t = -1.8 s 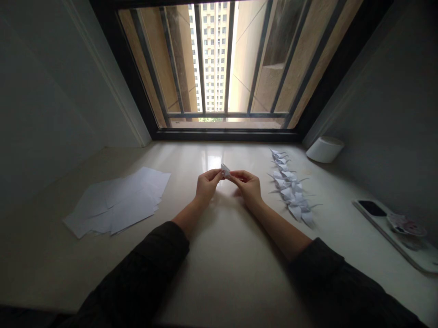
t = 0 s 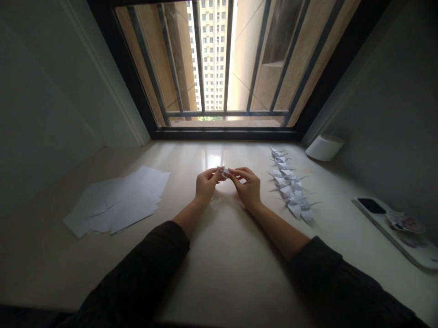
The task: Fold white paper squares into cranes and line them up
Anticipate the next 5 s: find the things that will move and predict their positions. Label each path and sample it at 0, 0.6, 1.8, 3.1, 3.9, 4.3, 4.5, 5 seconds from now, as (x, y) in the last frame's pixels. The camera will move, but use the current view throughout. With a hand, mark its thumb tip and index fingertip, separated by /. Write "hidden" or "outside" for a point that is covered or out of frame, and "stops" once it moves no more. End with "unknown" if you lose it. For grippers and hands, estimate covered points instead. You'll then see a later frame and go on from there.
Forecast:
left hand: (224, 168)/(225, 169) (231, 178)/(226, 166) (224, 173)/(224, 170) (226, 175)/(225, 170) (226, 174)/(224, 170) (226, 174)/(224, 170) (226, 173)/(224, 169) (224, 169)/(222, 167)

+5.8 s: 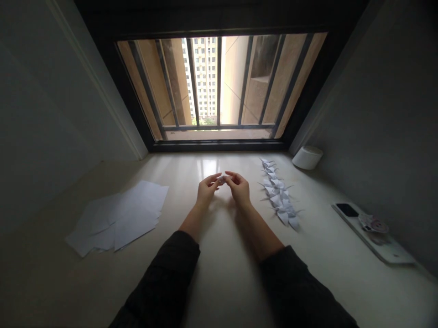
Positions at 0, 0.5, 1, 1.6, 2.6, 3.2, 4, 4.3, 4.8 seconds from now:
left hand: (223, 180)/(221, 174) (221, 181)/(221, 182) (223, 182)/(222, 185) (223, 181)/(223, 183) (224, 184)/(222, 186) (224, 183)/(223, 186) stops

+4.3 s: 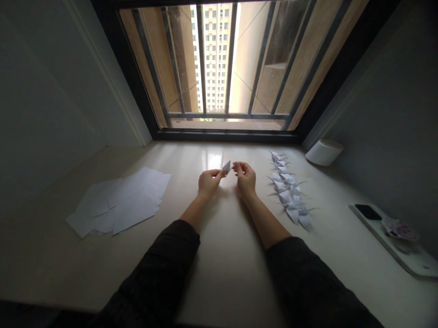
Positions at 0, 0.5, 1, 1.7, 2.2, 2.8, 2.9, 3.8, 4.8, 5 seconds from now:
white paper crane: (227, 169) (226, 168) (225, 168) (223, 167) (221, 164) (222, 163) (222, 163) (218, 164) (221, 166) (222, 166)
right hand: (236, 163)/(233, 165) (234, 163)/(231, 167) (232, 164)/(230, 168) (228, 167)/(226, 169) (227, 167)/(226, 171) (228, 167)/(227, 170) (229, 167)/(227, 169) (225, 169)/(225, 171) (237, 161)/(232, 167) (237, 161)/(232, 169)

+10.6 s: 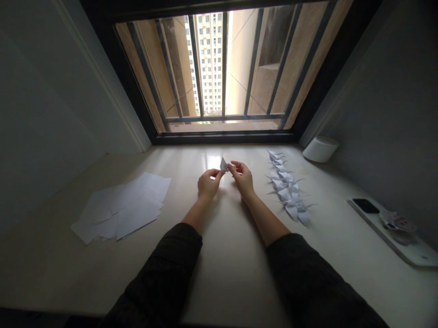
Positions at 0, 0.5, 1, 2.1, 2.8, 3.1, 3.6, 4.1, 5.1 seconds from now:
left hand: (224, 171)/(223, 175) (219, 168)/(220, 168) (218, 167)/(219, 167) (219, 167)/(220, 169) (215, 166)/(217, 169) (212, 166)/(215, 168) (217, 168)/(218, 167) stops
right hand: (230, 166)/(230, 164) (229, 167)/(229, 168) (223, 172)/(222, 172) (221, 175)/(221, 174) (221, 174)/(221, 172) (222, 173)/(223, 170) stops

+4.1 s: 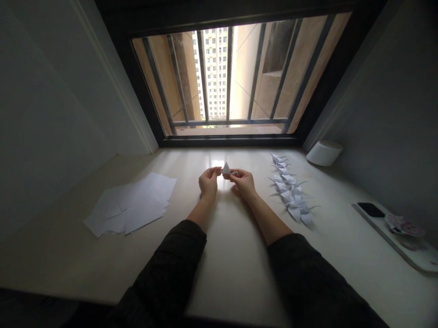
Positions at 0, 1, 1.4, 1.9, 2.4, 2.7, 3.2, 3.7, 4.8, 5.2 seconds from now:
right hand: (225, 175)/(226, 172) (226, 173)/(228, 170) (227, 172)/(229, 169) (227, 171)/(228, 169) (228, 172)/(228, 167) (226, 173)/(229, 168) (228, 171)/(229, 166) stops

